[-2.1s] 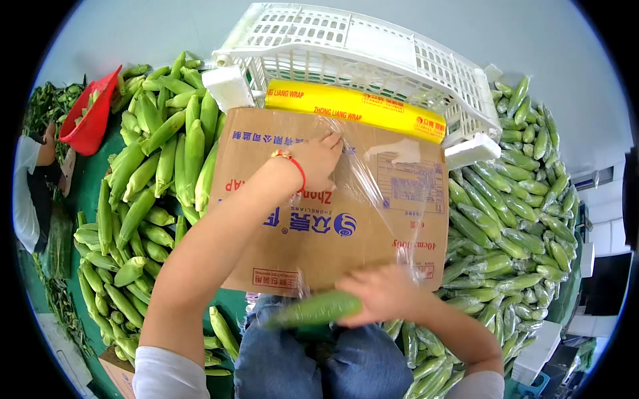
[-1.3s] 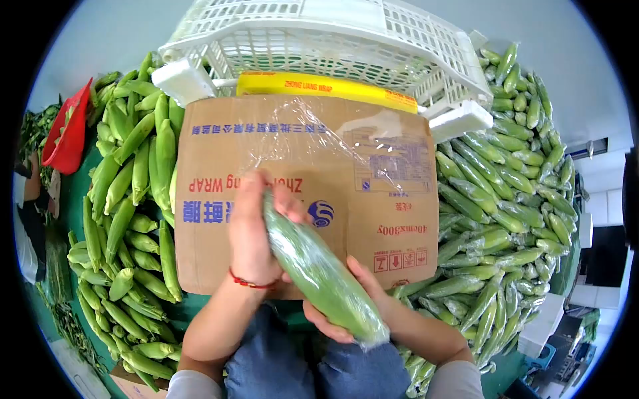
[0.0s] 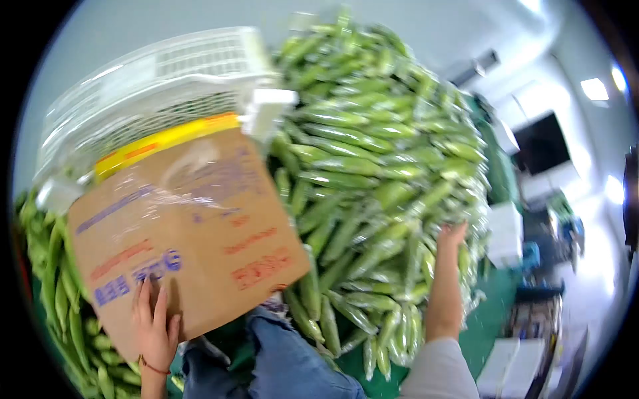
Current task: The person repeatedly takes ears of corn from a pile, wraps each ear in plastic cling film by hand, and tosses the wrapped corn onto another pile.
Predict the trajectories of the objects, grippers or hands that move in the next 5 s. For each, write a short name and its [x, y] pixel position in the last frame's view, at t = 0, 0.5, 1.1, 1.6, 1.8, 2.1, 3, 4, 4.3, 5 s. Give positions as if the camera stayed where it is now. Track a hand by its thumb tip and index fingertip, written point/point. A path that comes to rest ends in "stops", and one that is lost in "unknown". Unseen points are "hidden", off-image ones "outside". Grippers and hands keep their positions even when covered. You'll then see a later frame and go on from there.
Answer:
ear of corn in green husk: hidden hidden [76, 283] [66, 291] [87, 294] [151, 278] [167, 314] [192, 306] [117, 300] [186, 306]
yellow roll of cling film: [167, 138] [162, 146] [150, 150] [150, 150] [150, 150] [150, 150] [144, 147] [154, 144] stops
left hand: [172, 319]/[163, 290] [104, 226]/[101, 223] [96, 323]/[92, 322] [72, 320]/[77, 310] [114, 338]/[89, 307] [160, 308]/[152, 274] [195, 326]/[165, 282] [176, 284]/[169, 258] [113, 268]/[109, 223] [153, 305]/[150, 293]
right hand: [462, 216]/[457, 216] [209, 190]/[211, 186] [267, 291]/[268, 292] [260, 301]/[260, 302] [258, 305]/[258, 302] [214, 303]/[209, 272] [184, 295]/[196, 288] [210, 283]/[216, 291] [160, 277]/[138, 330] [253, 287]/[222, 260]

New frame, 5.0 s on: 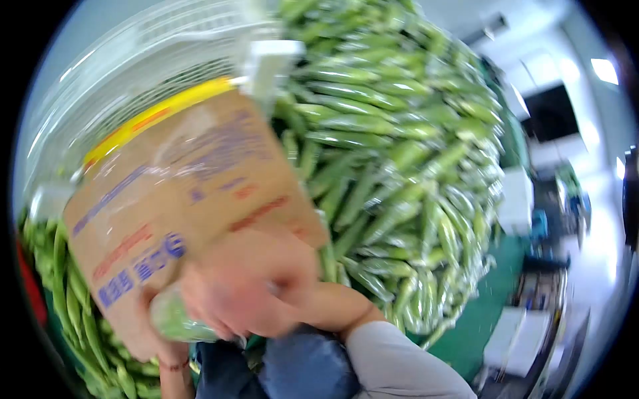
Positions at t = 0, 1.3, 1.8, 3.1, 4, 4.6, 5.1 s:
ear of corn in green husk: [190, 311] [466, 256] hidden hidden hidden hidden hidden
ear of corn in green husk: [134, 342] [134, 342] [134, 342] [134, 342] [143, 341] [192, 265] [151, 249]
left hand: [160, 297]/[155, 284] [217, 293]/[213, 265] [147, 302]/[134, 277] [99, 217]/[96, 211] [146, 346]/[140, 347] [176, 297]/[167, 262] [90, 303]/[91, 299]
right hand: [276, 301]/[227, 260] [439, 276]/[447, 268] [462, 301]/[457, 306] [215, 148]/[215, 145] [277, 252]/[280, 255] [272, 259]/[269, 251] [177, 230]/[178, 206]

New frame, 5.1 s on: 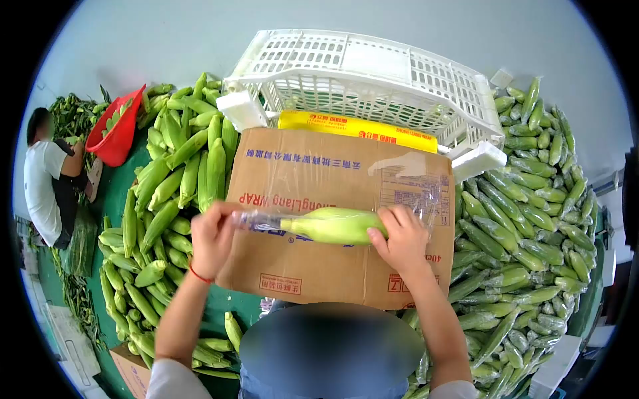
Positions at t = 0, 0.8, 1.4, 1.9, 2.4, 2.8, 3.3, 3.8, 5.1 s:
ear of corn in green husk: [337, 225] [342, 245] [314, 221] [335, 261] [345, 261] [487, 303] [503, 333] hidden hidden
ear of corn in green husk: [233, 330] [233, 330] [233, 330] [233, 330] [233, 330] [233, 330] [233, 330] [233, 330] [351, 239]
left hand: [236, 213]/[240, 212] [334, 224]/[332, 205] [335, 195]/[335, 144] [336, 230]/[325, 165] [256, 198]/[268, 193] [347, 335]/[369, 285] [337, 279]/[353, 253] [253, 206]/[252, 199] [331, 259]/[338, 239]
right hand: [369, 228]/[382, 213] [346, 272]/[354, 238] [343, 254]/[350, 219] [383, 271]/[343, 288] [353, 297]/[369, 260] [511, 269]/[510, 243] [511, 350]/[504, 340] [437, 227]/[436, 224] [366, 244]/[381, 224]

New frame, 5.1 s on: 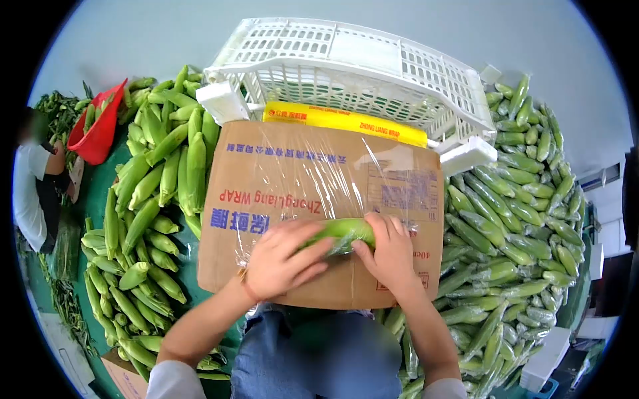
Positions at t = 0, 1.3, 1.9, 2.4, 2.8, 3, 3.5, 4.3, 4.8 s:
ear of corn in green husk: [337, 236] [310, 324] [341, 269] [341, 287] [488, 314] hidden hidden hidden hidden
ear of corn in green husk: hidden hidden hidden hidden hidden hidden hidden [260, 266] [316, 245]
left hand: [318, 259]/[325, 238] [317, 188]/[324, 148] [332, 203]/[328, 180] [309, 267]/[331, 274] [353, 304]/[377, 283] [300, 230]/[304, 199] [235, 307]/[236, 302] [229, 288]/[229, 251] [317, 297]/[339, 283]
right hand: [355, 242]/[369, 221] [342, 336]/[342, 299] [360, 257]/[312, 289] [482, 261]/[482, 240] [516, 315]/[507, 303] [489, 273]/[484, 262] [411, 284]/[411, 279] [393, 294]/[397, 292] [355, 247]/[368, 226]

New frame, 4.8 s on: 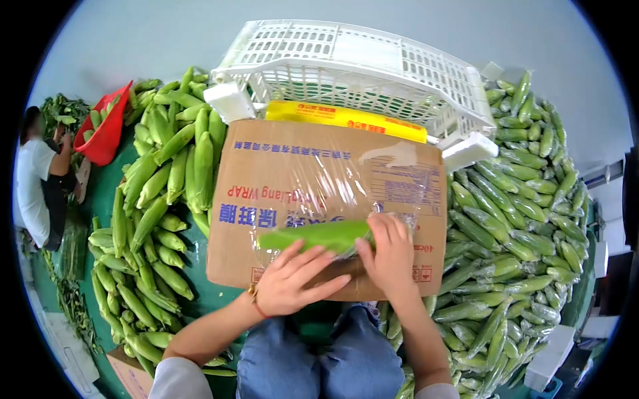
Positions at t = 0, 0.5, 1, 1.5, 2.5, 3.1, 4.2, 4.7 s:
ear of corn in green husk: [321, 237] [328, 225] [325, 204] [370, 284] [342, 283] [457, 299] hidden hidden
left hand: [322, 288]/[344, 274] [308, 196]/[302, 196] [325, 171]/[330, 134] [333, 180]/[335, 140] [279, 233]/[290, 244] [381, 299]/[411, 273] [206, 280]/[200, 275] [196, 189]/[196, 187]
right hand: [359, 240]/[371, 219] [353, 221]/[364, 216] [334, 230]/[335, 192] [377, 313]/[373, 284] [423, 283]/[443, 258] [480, 298]/[466, 287] [417, 288]/[417, 291] [413, 289]/[412, 291]

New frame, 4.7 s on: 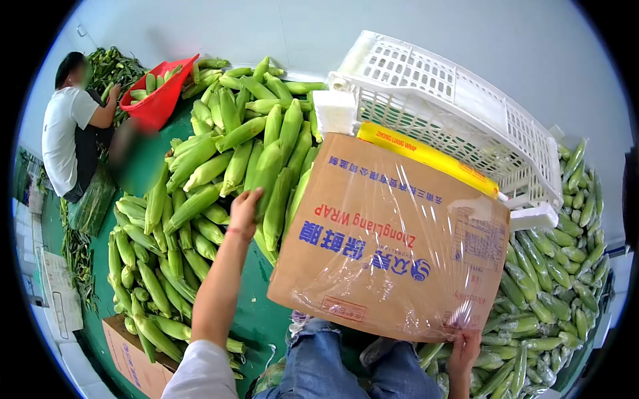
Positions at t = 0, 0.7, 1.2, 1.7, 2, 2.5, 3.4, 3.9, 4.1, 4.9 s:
ear of corn in green husk: [266, 178] [432, 284] [419, 264] [427, 296] [424, 292] [413, 249] [449, 307] [424, 314] [451, 352] hidden
left hand: [263, 191]/[260, 187] [391, 298]/[418, 263] [395, 228]/[391, 228] [405, 278]/[410, 249] [405, 289]/[408, 265] [410, 223]/[423, 185] [434, 226]/[437, 209] [332, 252]/[343, 249] [359, 291]/[351, 272] [373, 254]/[385, 221]
right hand: [461, 336]/[459, 337] [446, 287]/[456, 274] [440, 271]/[452, 263] [431, 296]/[452, 273] [417, 311]/[431, 277] [416, 272]/[428, 239] [462, 310]/[394, 315] [482, 336]/[498, 324] [530, 363]/[520, 355] [517, 316]/[523, 304]

